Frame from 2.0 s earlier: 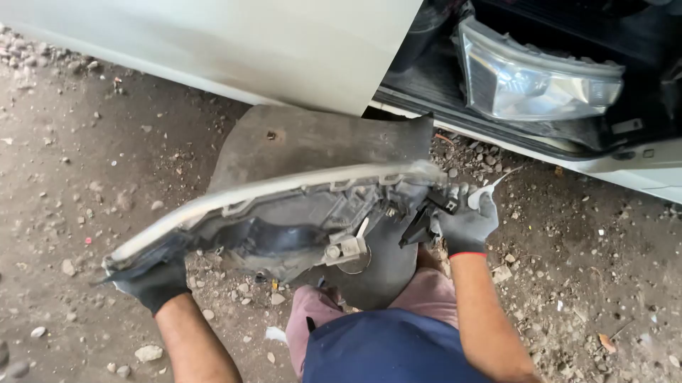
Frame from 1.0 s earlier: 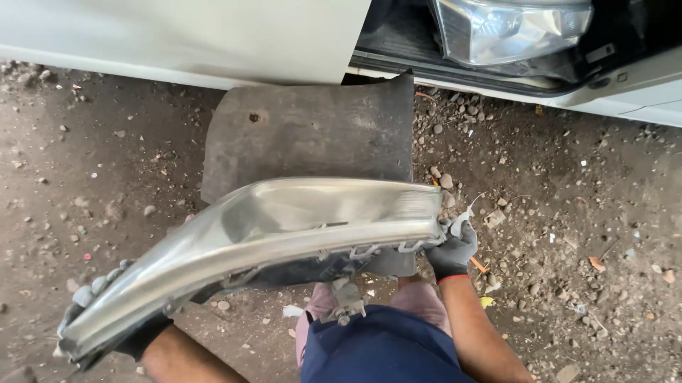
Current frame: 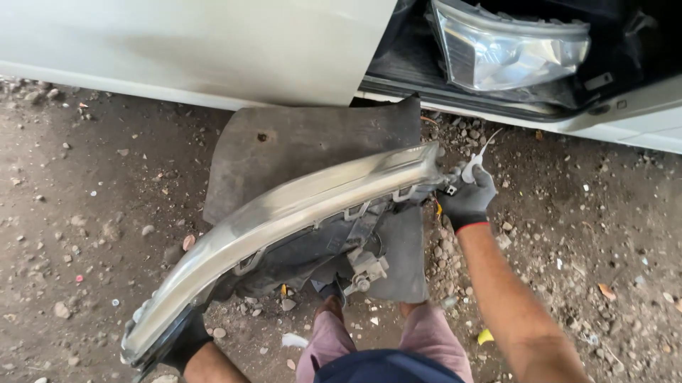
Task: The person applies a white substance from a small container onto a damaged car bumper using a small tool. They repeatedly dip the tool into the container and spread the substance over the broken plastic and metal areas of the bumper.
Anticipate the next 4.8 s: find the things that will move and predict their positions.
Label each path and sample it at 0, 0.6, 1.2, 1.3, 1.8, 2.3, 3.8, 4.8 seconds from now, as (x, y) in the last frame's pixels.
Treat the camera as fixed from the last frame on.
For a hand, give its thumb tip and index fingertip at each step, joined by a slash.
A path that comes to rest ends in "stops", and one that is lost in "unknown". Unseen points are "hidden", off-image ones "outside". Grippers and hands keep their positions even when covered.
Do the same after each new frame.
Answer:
car headlight assembly: (286, 229) (298, 211) (322, 206) (324, 205) (321, 204) (329, 206) (332, 186) (341, 190)
small white glue bottle with thin nozzle: (472, 168) (462, 119) (466, 122) (466, 121) (468, 126) (467, 130) hidden (420, 224)
left hand: (163, 306)/(170, 279) (151, 329)/(170, 317) (144, 330)/(177, 303) (138, 339)/(177, 303) (228, 320)/(189, 295) (262, 302)/(204, 270) (348, 195)/(307, 152) (346, 173)/(311, 146)
right hand: (477, 168)/(466, 165) (464, 118)/(455, 114) (461, 123)/(454, 120) (459, 124)/(452, 119) (460, 128)/(451, 124) (454, 134)/(448, 126) (419, 234)/(416, 230) (414, 231)/(411, 224)

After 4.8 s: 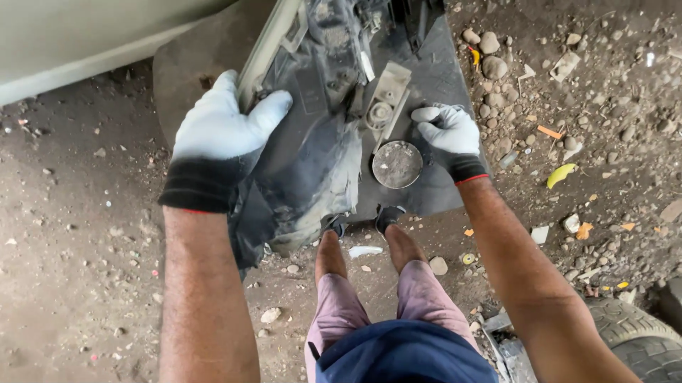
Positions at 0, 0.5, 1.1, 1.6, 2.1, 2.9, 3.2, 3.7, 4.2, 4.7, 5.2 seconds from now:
car headlight assembly: (293, 122) (290, 120) (284, 111) (280, 122) (266, 136) (265, 135) (271, 135) (258, 155) (246, 155) stops
small white glue bottle with thin nozzle: (426, 114) (416, 112) (407, 111) (399, 117) (399, 117) (399, 117) (414, 112) (438, 82) (387, 78) (382, 83) (370, 79)
left hand: (284, 99)/(224, 73) (290, 106)/(220, 75) (281, 104)/(217, 73) (282, 118)/(215, 85) (274, 109)/(217, 87) (264, 105)/(205, 79) (280, 104)/(243, 69) (325, 127)/(242, 75) (337, 154)/(242, 68) (336, 149)/(244, 68) (337, 147)/(245, 68)
right hand: (422, 124)/(417, 115) (407, 122)/(408, 115) (411, 127)/(415, 112) (373, 182)/(392, 155) (374, 174)/(393, 159) (405, 152)/(429, 130) (409, 120)/(406, 114) (439, 102)/(435, 87) (408, 84)/(400, 68) (411, 88)/(396, 82) (399, 86)/(387, 76)

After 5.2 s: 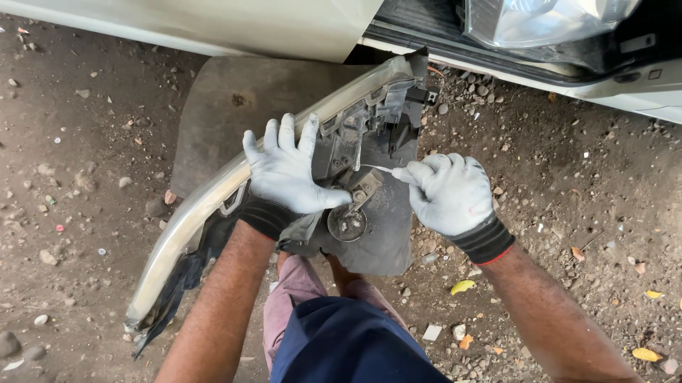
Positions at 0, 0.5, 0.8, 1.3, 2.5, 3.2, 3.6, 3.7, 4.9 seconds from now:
car headlight assembly: (275, 181) (273, 184) (273, 184) (275, 182) (272, 182) (291, 180) (292, 179) (292, 180) (307, 173)
small white glue bottle with thin nozzle: (405, 174) (399, 174) (399, 175) (388, 185) (384, 179) (417, 178) (417, 179) (416, 179) (396, 175)
left hand: (350, 204)/(306, 119) (348, 207)/(306, 122) (348, 209)/(307, 125) (335, 208)/(307, 124) (320, 198)/(309, 123) stops
right hand: (414, 183)/(408, 173) (406, 183)/(412, 176) (408, 183)/(413, 176) (397, 191)/(406, 185) (391, 185)/(403, 179) (414, 186)/(422, 178) (413, 187)/(420, 182) (413, 187)/(420, 183) (384, 178)/(385, 177)

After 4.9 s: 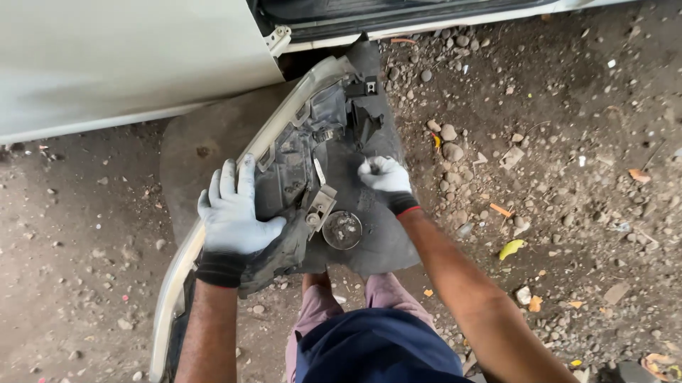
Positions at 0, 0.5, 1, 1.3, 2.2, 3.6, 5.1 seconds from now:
car headlight assembly: (254, 202) (253, 202) (250, 207) (248, 209) (252, 208) (243, 216) (230, 226)
small white glue bottle with thin nozzle: (365, 168) (356, 173) (349, 180) stops
small round metal tin: (342, 230) (342, 230) (343, 230) (345, 229) (363, 213) (358, 205) (358, 205)
right hand: (361, 172)/(363, 171) (362, 187)/(361, 164) (336, 240)/(332, 217) (347, 232)/(338, 219) (367, 204)/(374, 199) (363, 212)/(375, 209) (308, 200)/(307, 195)

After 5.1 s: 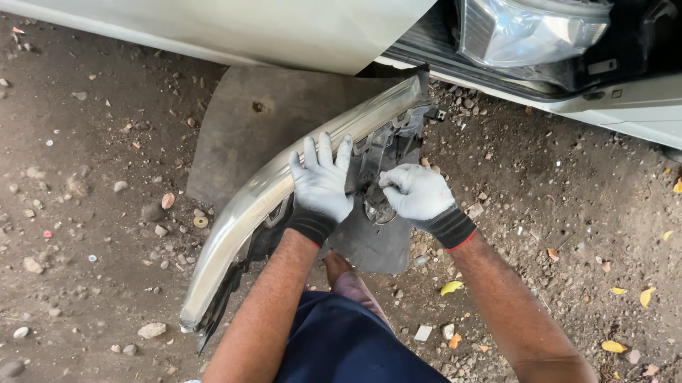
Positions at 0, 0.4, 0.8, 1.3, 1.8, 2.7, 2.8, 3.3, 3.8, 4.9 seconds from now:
car headlight assembly: (298, 189) (295, 191) (293, 191) (292, 192) (294, 192) (319, 186) (321, 183) (328, 185) (332, 185) (318, 196)
left hand: (351, 196)/(344, 134) (348, 194)/(344, 135) (351, 195)/(344, 134) (349, 195)/(342, 135) (347, 194)/(343, 135) (357, 200)/(336, 141) (356, 203)/(335, 142) (358, 205)/(337, 143) (363, 207)/(341, 145) (364, 206)/(341, 145)
right hand: (386, 189)/(384, 184) (381, 187)/(380, 184) (378, 195)/(374, 191) (371, 196)/(369, 193) (371, 197)/(370, 193) (400, 227)/(404, 225) (388, 229)/(397, 224) (372, 228)/(381, 212) (360, 219)/(368, 210) (401, 227)/(401, 223)

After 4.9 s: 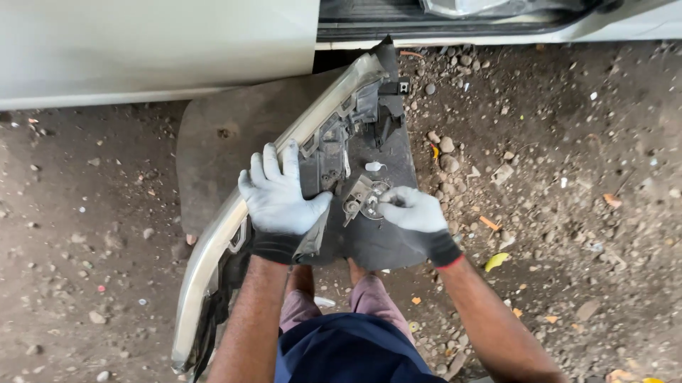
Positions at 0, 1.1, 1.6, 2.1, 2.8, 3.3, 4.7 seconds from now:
car headlight assembly: (277, 200) (254, 216) (254, 217) (256, 212) (265, 209) stops
right hand: (380, 209)/(383, 205) (341, 173)/(344, 169) (336, 181)/(343, 177) (336, 181)/(346, 173) (345, 177)/(346, 174) (332, 174)/(351, 175) (336, 156)/(343, 158)

